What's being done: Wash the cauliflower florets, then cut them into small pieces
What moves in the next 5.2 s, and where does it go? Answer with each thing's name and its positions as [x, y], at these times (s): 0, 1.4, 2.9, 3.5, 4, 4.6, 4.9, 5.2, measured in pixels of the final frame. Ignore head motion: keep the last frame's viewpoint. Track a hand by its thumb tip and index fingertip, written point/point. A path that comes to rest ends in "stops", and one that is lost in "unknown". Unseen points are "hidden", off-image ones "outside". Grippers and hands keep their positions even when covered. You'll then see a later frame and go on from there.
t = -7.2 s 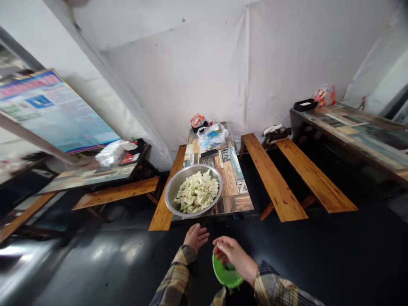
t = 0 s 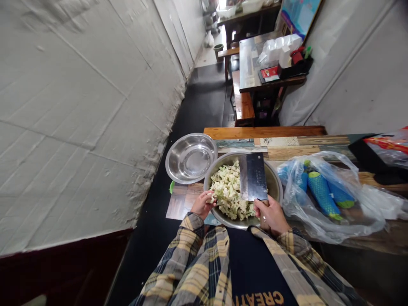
dark-bladed cleaver: [254, 179] [257, 180] [263, 187] [261, 188] [254, 190] [253, 188] [248, 187] [260, 185]
cauliflower floret: [212, 198] [186, 163] [186, 163] [186, 163] [186, 163] hidden hidden hidden
cauliflower floret: hidden hidden [224, 184] [190, 170] [186, 169] hidden hidden hidden
left hand: [214, 195]/[213, 193] [217, 171]/[214, 168] [229, 187]/[227, 186] [192, 176]/[187, 173] [221, 198]/[227, 197] [218, 192]/[213, 184] [218, 189]/[212, 187] [192, 172]/[191, 174]
right hand: [253, 200]/[257, 203] [255, 198]/[258, 202] [261, 206]/[264, 211] [258, 208]/[262, 212] [253, 210]/[257, 214] [253, 210]/[257, 214] [252, 211]/[254, 215] [260, 207]/[261, 211]

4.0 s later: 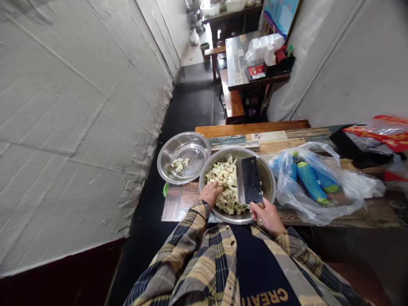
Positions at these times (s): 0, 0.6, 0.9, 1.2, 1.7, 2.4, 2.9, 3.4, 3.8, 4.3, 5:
dark-bladed cleaver: [249, 183] [248, 181] [243, 180] [255, 177] [260, 180] [255, 178] [260, 178] [253, 176] [248, 179] [233, 195] [256, 176]
large cauliflower floret: hidden hidden hidden hidden hidden hidden hidden [223, 188] [231, 191] stops
left hand: [217, 194]/[222, 193] [214, 188]/[208, 180] [214, 185]/[207, 184] [186, 170]/[185, 172] [235, 185]/[234, 180] [226, 183]/[223, 183] [239, 192]/[239, 191] [231, 193]/[226, 186] [230, 189]/[229, 189] unknown
right hand: [249, 202]/[253, 206] [250, 202]/[253, 206] [248, 203]/[250, 206] [255, 198]/[257, 202] [259, 201]/[262, 206] [256, 198]/[258, 202] [262, 199]/[262, 201] [258, 200]/[258, 203] [260, 198]/[255, 195] [260, 204]/[250, 193] [266, 195]/[265, 199]

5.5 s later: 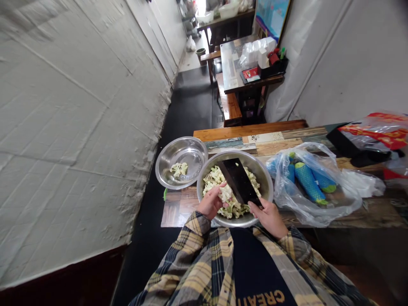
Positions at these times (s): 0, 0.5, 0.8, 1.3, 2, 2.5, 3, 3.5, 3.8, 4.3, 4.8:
dark-bladed cleaver: [240, 182] [239, 182] [237, 187] [231, 195] [212, 193] [193, 189] [185, 185] [171, 178] [168, 179] [170, 177] [178, 158]
large cauliflower floret: [225, 194] [224, 190] [216, 189] [212, 188] [204, 187] [194, 184] [192, 185] [188, 178] [185, 176] [185, 174] [195, 169]
left hand: [221, 189]/[225, 184] [222, 194]/[223, 186] [214, 190]/[214, 183] [209, 190]/[210, 187] [189, 185]/[193, 180] [175, 182]/[181, 182] [171, 182]/[178, 180] [169, 178]/[178, 171] [171, 181]/[177, 174] [168, 181]/[175, 171] [168, 172]/[171, 167]
right hand: [250, 203]/[251, 210] [249, 203]/[248, 208] [252, 208]/[247, 204] [251, 216]/[247, 211] [225, 212]/[225, 208] [198, 205]/[203, 202] [186, 199]/[192, 205] [181, 193]/[182, 190] [181, 193]/[179, 186] [178, 187]/[177, 183] [184, 174]/[189, 172]

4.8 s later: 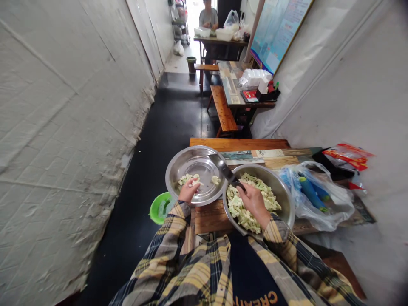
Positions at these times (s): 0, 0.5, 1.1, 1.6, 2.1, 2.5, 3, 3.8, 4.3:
dark-bladed cleaver: [224, 170] [267, 187] [281, 191] [276, 195] [261, 199] [252, 200] [251, 198] [268, 194] [274, 197]
cauliflower floret: hidden hidden [256, 193] [258, 197] [244, 192] [235, 190] [231, 188] [216, 182] [222, 166]
left hand: [201, 186]/[198, 179] [236, 199]/[237, 197] [250, 192]/[246, 192] [257, 199]/[249, 192] [241, 194]/[238, 184] [233, 191]/[230, 184] [228, 188]/[227, 184] [219, 186]/[215, 181] [247, 199]/[242, 199]
right hand: [240, 188]/[237, 186] [272, 206]/[268, 212] [289, 211]/[283, 216] [289, 216]/[281, 220] [278, 221]/[270, 219] [269, 221]/[263, 218] [267, 219]/[261, 216] [279, 215]/[274, 219] [287, 218]/[281, 223]

